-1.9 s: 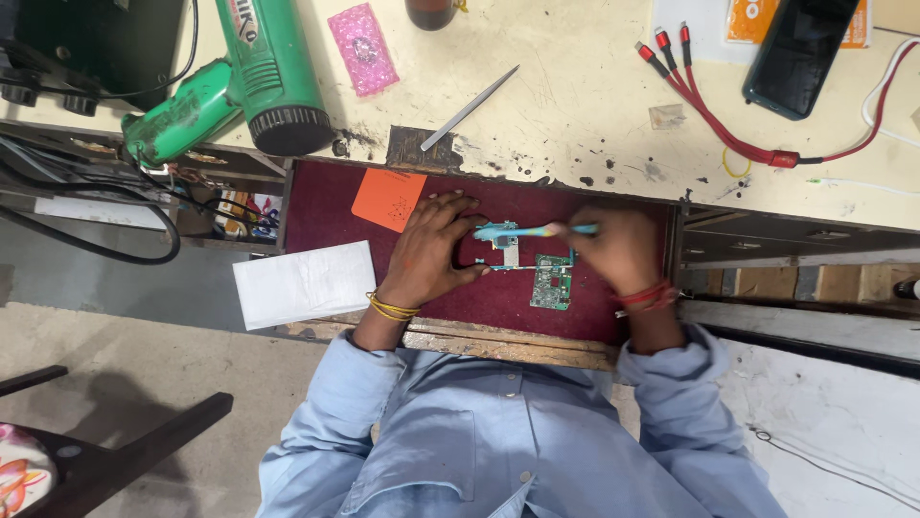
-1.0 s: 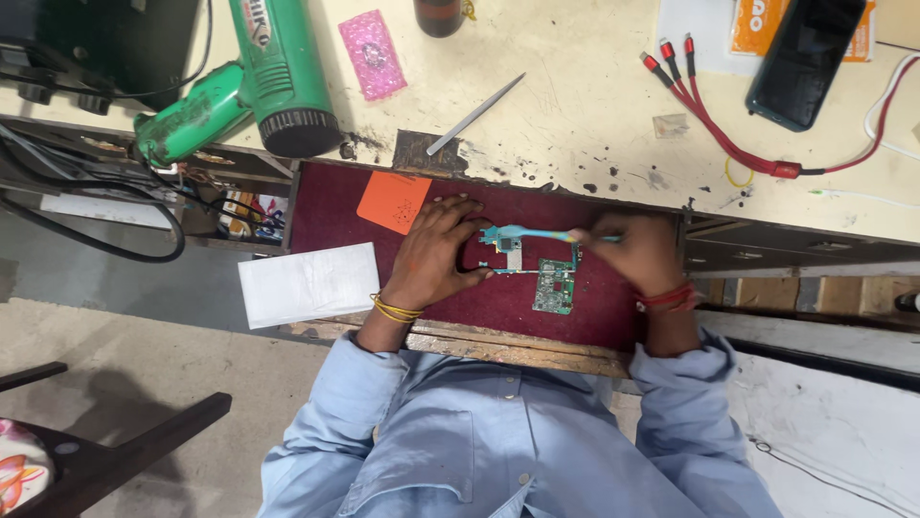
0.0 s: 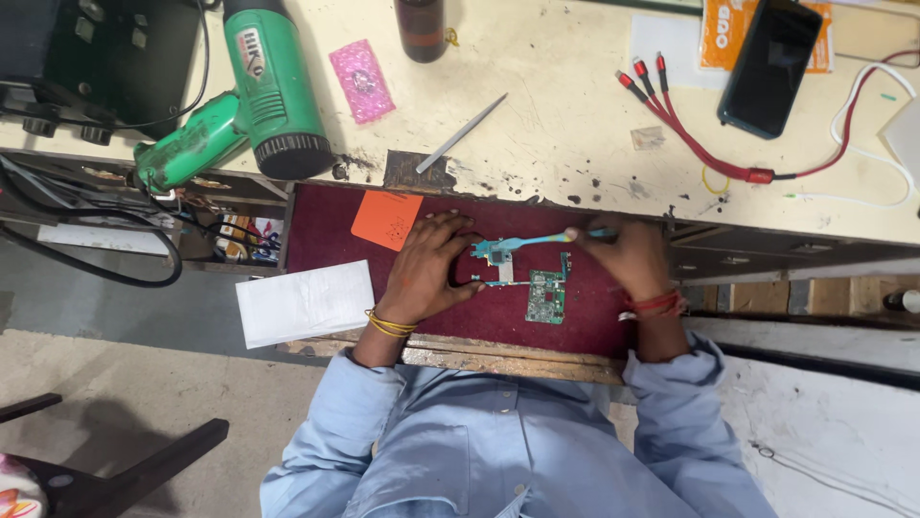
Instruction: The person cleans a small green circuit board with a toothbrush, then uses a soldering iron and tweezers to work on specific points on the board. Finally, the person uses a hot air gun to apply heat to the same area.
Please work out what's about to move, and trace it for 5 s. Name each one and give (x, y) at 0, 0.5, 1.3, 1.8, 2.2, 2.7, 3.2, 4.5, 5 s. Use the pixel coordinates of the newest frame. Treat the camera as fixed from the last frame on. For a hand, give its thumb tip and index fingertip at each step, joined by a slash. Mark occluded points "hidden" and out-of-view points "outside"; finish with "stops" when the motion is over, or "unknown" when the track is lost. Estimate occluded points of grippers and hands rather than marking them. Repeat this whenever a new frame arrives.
blue and yellow toothbrush: (549, 239) (550, 241) (539, 243) (539, 240) (532, 255) (533, 255) (531, 256) hidden hidden
left hand: (477, 288)/(476, 238) (478, 290)/(477, 239) (477, 289)/(477, 240) (474, 288)/(474, 240) (474, 288)/(475, 240) (474, 289)/(475, 241) (474, 291)/(475, 242) (522, 251)/(516, 206) unknown
right hand: (557, 242)/(578, 238) (561, 246)/(576, 241) (551, 245)/(570, 240) (549, 246)/(570, 240) (550, 245)/(569, 240) (553, 245)/(570, 237) (553, 245)/(574, 239) (515, 178)/(531, 165) unknown

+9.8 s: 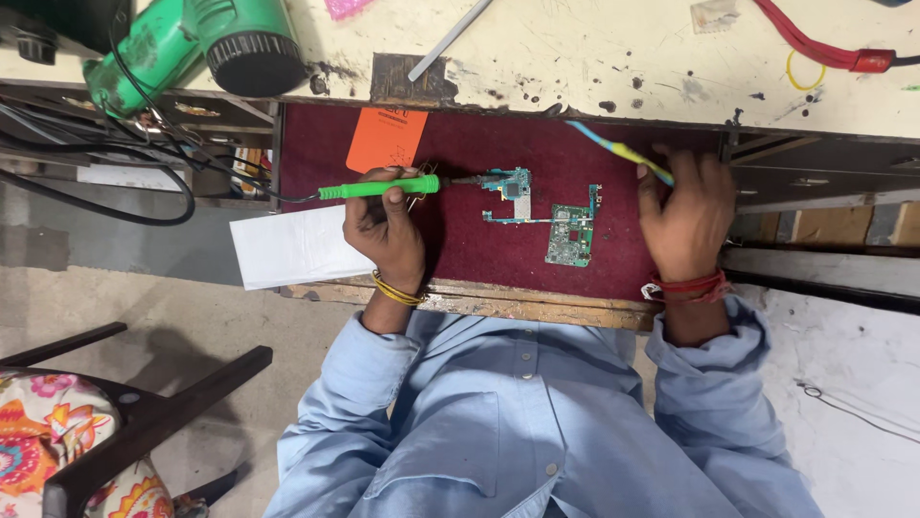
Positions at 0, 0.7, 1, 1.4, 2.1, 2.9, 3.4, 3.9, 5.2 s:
left hand: (394, 186)/(392, 174) (404, 181)/(402, 169) (402, 182)/(401, 172) (402, 184)/(401, 172) (409, 184)/(407, 174) stops
right hand: (638, 171)/(659, 161) (521, 233)/(525, 165) stops

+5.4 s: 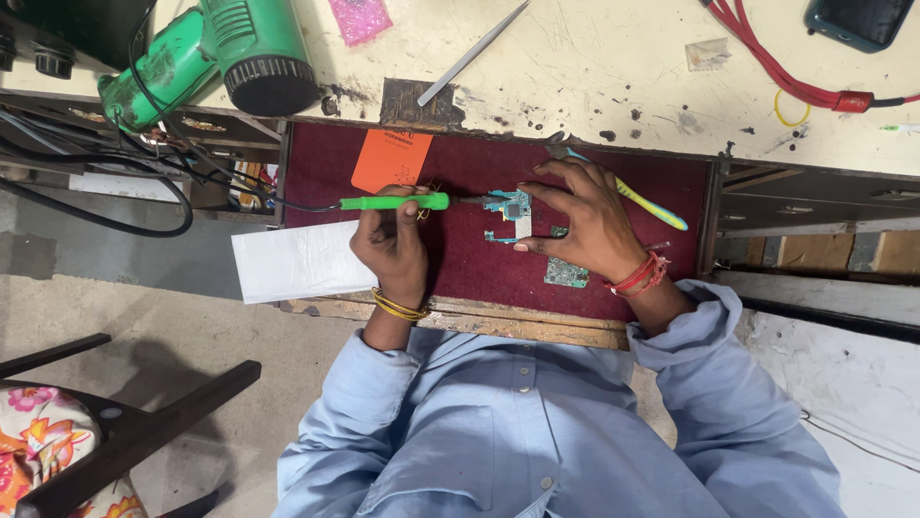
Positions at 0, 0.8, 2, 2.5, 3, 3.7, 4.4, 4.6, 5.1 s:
metal tweezers: (473, 53) (473, 53) (589, 94) (605, 219) (575, 231) stops
right hand: (520, 252)/(523, 188) (548, 194)/(555, 157) (602, 105)/(613, 107) (570, 224)/(564, 210) (555, 237)/(548, 221) (552, 235)/(546, 220) stops

